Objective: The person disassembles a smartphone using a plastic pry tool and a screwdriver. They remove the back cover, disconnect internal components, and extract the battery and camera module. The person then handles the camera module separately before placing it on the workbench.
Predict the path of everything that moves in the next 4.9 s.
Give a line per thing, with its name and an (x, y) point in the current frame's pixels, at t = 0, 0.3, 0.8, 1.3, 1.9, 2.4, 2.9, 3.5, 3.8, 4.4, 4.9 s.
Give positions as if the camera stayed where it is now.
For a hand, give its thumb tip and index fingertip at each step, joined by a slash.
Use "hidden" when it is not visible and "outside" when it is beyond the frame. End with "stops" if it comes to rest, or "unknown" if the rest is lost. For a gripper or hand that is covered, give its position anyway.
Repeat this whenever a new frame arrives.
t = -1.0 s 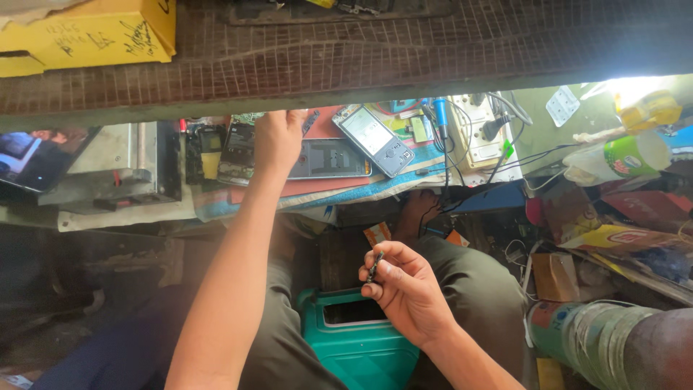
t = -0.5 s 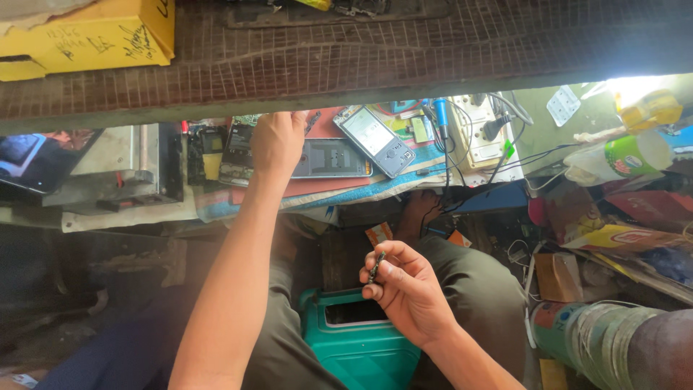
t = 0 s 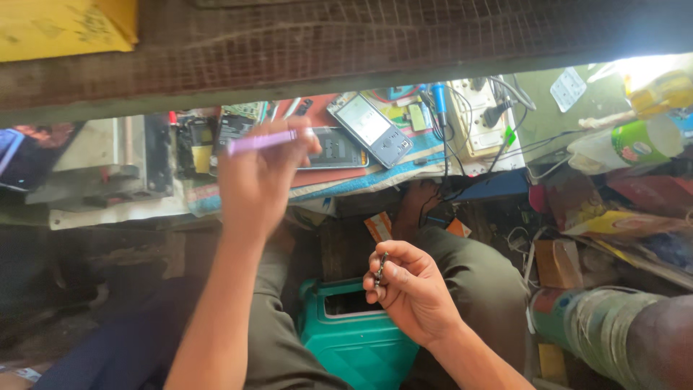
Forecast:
small circuit board: (380, 270) (398, 286) (395, 272) (387, 273) (409, 300) (402, 365) outside outside outside stops
purple screwdriver: (269, 140) (294, 279) hidden hidden (320, 111) (320, 111) hidden hidden hidden hidden hidden
white-handled blade tool: (291, 108) (291, 108) hidden hidden (283, 188) (338, 302) (374, 329) hidden hidden hidden hidden
left hand: (306, 145)/(307, 138) (332, 282)/(338, 259) (309, 102)/(300, 100) (297, 94)/(287, 89) (282, 197)/(274, 183) (331, 329)/(327, 306) (356, 359)/(349, 337) outside outside stops
right hand: (391, 267)/(382, 250) (408, 280)/(397, 263) (404, 260)/(388, 253) (398, 266)/(388, 241) (422, 295)/(417, 284) (415, 356)/(408, 341) outside/(400, 379) outside outside stops

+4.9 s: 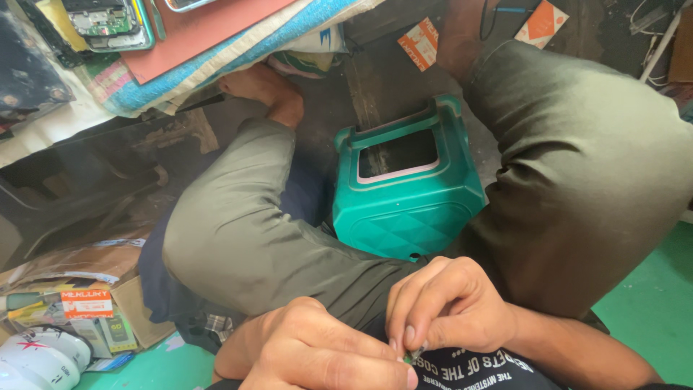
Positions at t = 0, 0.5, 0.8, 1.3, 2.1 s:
small circuit board: (412, 356) (412, 348) (409, 342) (417, 344) (432, 348)
left hand: (370, 373)/(364, 380) (371, 366)/(373, 366) (376, 353)/(380, 358) (365, 335)/(373, 340) (434, 377)/(419, 333)
right hand: (420, 348)/(416, 343) (416, 344)/(414, 336) (414, 339)/(411, 328) (417, 342)/(419, 339) (450, 330)/(471, 343)

